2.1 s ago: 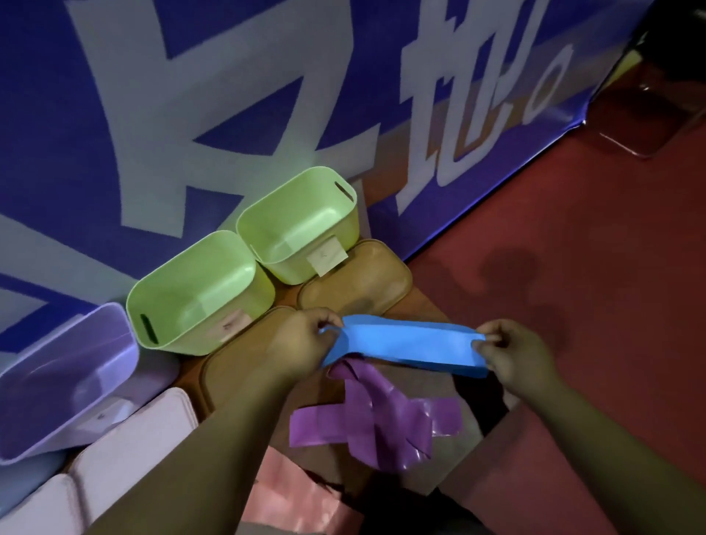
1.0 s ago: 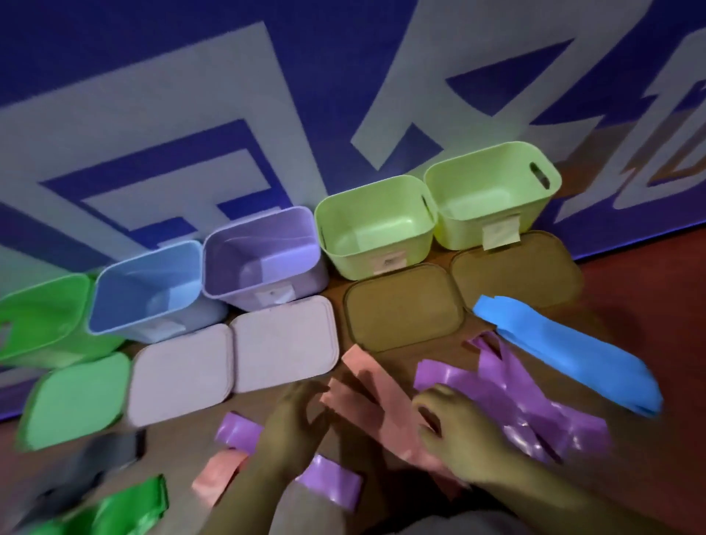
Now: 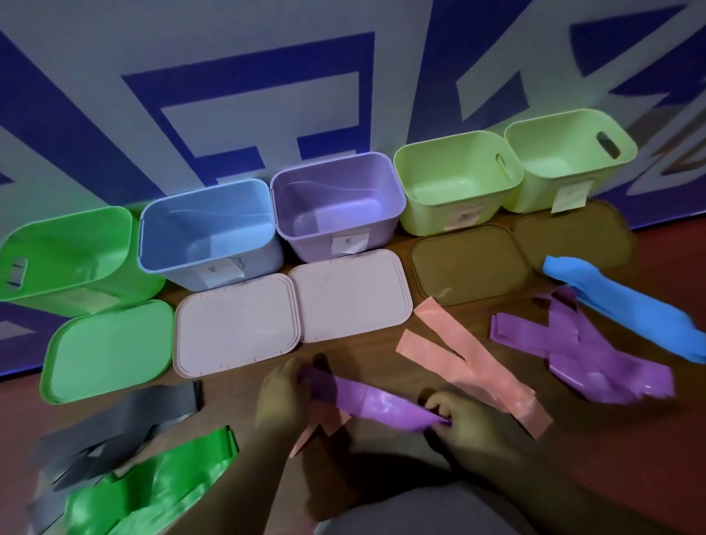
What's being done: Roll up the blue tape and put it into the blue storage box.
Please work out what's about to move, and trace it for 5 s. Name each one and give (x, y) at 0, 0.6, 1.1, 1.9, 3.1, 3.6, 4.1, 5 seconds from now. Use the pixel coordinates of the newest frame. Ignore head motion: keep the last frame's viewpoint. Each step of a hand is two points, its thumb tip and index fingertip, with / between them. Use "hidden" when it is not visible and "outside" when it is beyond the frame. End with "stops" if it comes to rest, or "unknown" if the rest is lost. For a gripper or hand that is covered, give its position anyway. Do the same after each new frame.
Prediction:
blue elastic band: (629, 308) (629, 308) (629, 308) (629, 308) (629, 308) (629, 308) (629, 308) (586, 289)
purple elastic band: (373, 402) (492, 345) (576, 343) (563, 340) stops
pink elastic band: (322, 421) hidden hidden (335, 411) (340, 396) (440, 371) (498, 361) (506, 363)
left hand: (303, 388)/(311, 365) (408, 323)/(418, 310) (521, 315)/(529, 293) (338, 414)/(342, 387) (301, 417)/(296, 397) (382, 383)/(382, 374) (460, 323)/(468, 320) (572, 258)/(559, 250)
right hand: (438, 423)/(426, 412) (575, 360)/(575, 343) (692, 373)/(684, 354) (440, 381)/(431, 363) (371, 381)/(356, 371) (491, 367)/(483, 354) (567, 385)/(563, 378) (631, 286)/(631, 273)

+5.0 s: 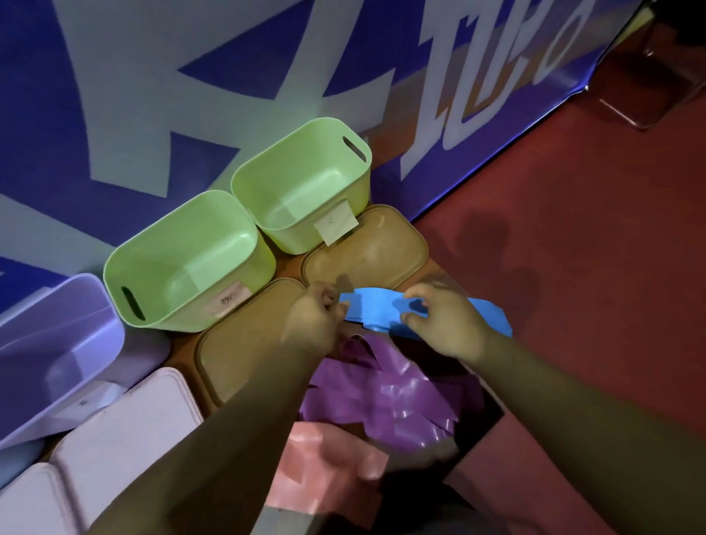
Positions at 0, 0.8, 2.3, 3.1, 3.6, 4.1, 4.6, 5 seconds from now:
blue elastic band: (392, 311) (384, 309) (262, 356) (260, 355) (233, 393) outside outside outside
blue elastic band: hidden hidden (400, 328) (381, 297) (350, 339) outside hidden hidden
left hand: (345, 304)/(335, 295) (352, 296)/(359, 280) (222, 337)/(219, 334) (228, 344)/(223, 339) (170, 391)/(157, 396) outside unknown
right hand: (404, 316)/(404, 298) (387, 296)/(382, 261) (358, 297)/(353, 288) (370, 289)/(363, 271) (348, 300)/(337, 306) unknown

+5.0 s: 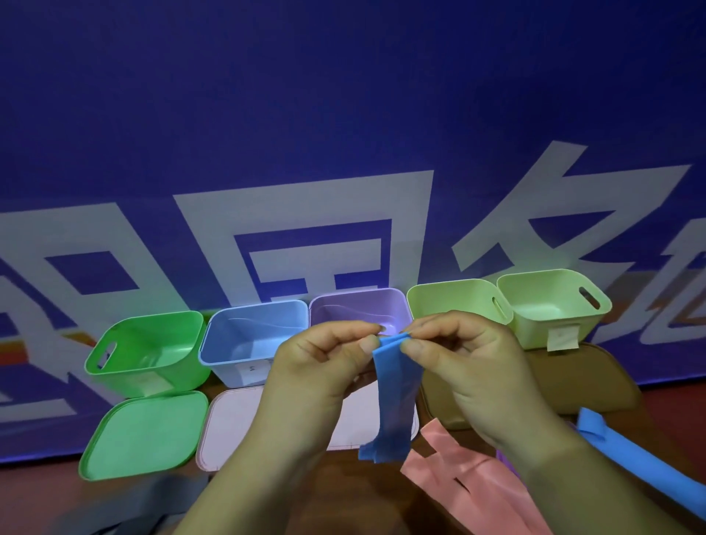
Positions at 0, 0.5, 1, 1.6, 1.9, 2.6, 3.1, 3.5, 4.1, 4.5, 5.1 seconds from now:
blue elastic band: (395, 399) (359, 405) (416, 402) (549, 399) (566, 391) (570, 386) (586, 379) (607, 375) (451, 401) (381, 416) (321, 421)
blue elastic band: (645, 466) (645, 466) (645, 466) (647, 456) (647, 452) (629, 436) (626, 370) (579, 342) hidden hidden hidden
left hand: (381, 343)/(385, 330) (345, 352)/(347, 332) (406, 362)/(415, 352) (536, 377)/(542, 372) (551, 372)/(559, 369) (556, 368)/(562, 368) (571, 365)/(581, 354) (582, 359)/(587, 330) (438, 374)/(438, 349) (371, 383)/(363, 352) (319, 386)/(306, 365)
right hand: (404, 346)/(409, 334) (374, 352)/(379, 339) (433, 366)/(438, 354) (598, 409)/(598, 394) (622, 433)/(613, 416) (612, 416)/(605, 405) (609, 356)/(618, 329) (574, 332)/(578, 313) (453, 352)/(465, 334) (394, 373)/(399, 357) (362, 363)/(358, 355)

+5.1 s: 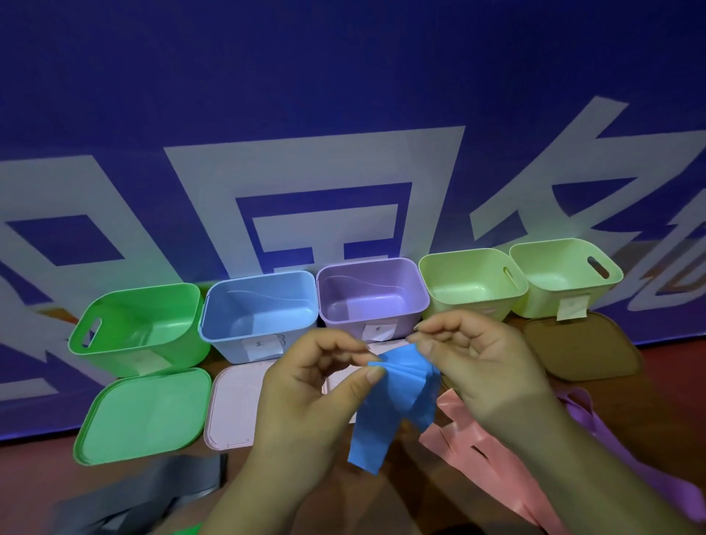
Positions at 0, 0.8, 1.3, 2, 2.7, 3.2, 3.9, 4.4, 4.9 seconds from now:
blue elastic band: (384, 410) (369, 405) (370, 412) (405, 367) (655, 356) outside outside outside (705, 285)
left hand: (384, 372)/(367, 350) (360, 364)/(347, 351) (355, 361)/(348, 337) (395, 290)/(393, 277) (605, 205)/(693, 184) (701, 145)/outside (695, 158)/outside (691, 161)/(703, 119) (701, 167)/outside
right hand: (416, 343)/(415, 334) (396, 365)/(403, 341) (409, 370)/(401, 346) (424, 287)/(427, 265) (656, 177)/(674, 146) outside outside outside (698, 154)/(700, 138)

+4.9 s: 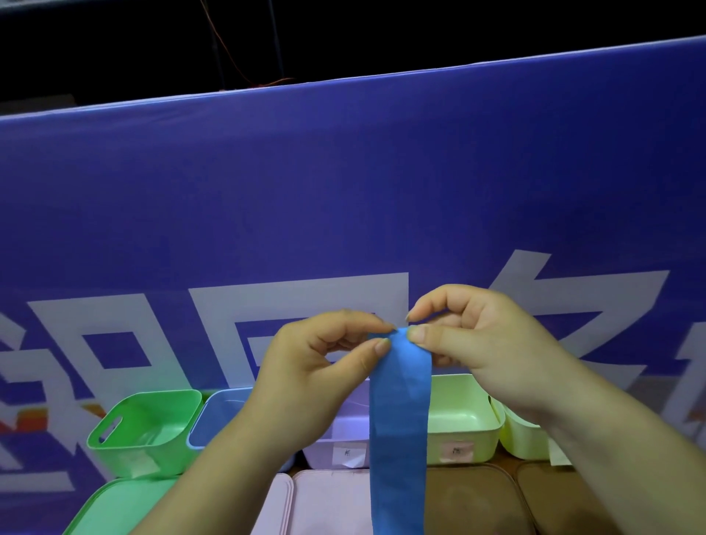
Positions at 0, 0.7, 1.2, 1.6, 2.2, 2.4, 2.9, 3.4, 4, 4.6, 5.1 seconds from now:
blue elastic band: (399, 425) (405, 422) (410, 434) (401, 429) (404, 436) (402, 439) (398, 446) (393, 446) stops
left hand: (385, 344)/(393, 325) (389, 356)/(389, 333) (399, 364)/(399, 334) (388, 371)/(394, 346) (389, 376)/(390, 354) (391, 379)/(393, 356) (393, 390)/(394, 357) (382, 389)/(382, 362) (378, 380)/(381, 357) (390, 392)/(381, 349) (380, 390)/(377, 350)
right hand: (410, 332)/(406, 322) (414, 363)/(410, 336) (417, 362)/(410, 337) (414, 354)/(407, 343) (412, 388)/(406, 352) (412, 385)/(407, 353) (408, 382)/(405, 354) (404, 370)/(395, 360) (404, 394)/(398, 361) (410, 378)/(400, 350) (401, 384)/(397, 352)

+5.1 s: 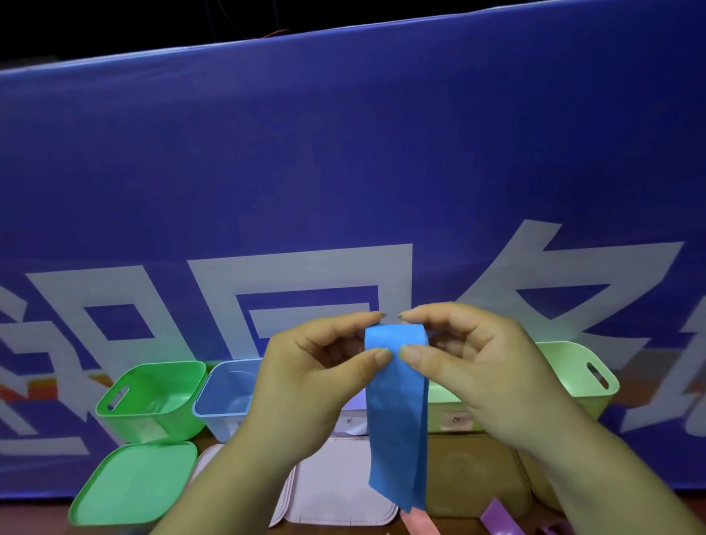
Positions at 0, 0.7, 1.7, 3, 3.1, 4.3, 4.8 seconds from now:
blue elastic band: (397, 410) (401, 410) (402, 413) (265, 467) (258, 466) (249, 426) (253, 438)
left hand: (385, 358)/(382, 318) (390, 352)/(388, 317) (391, 369)/(385, 326) (256, 424)/(260, 372) (239, 426)/(255, 376) (231, 379)/(250, 349) (248, 395)/(256, 353)
right hand: (407, 352)/(403, 320) (413, 362)/(409, 322) (414, 358)/(409, 331) (299, 391)/(297, 379) (291, 389)/(290, 377) (269, 391)/(268, 351) (272, 391)/(283, 358)

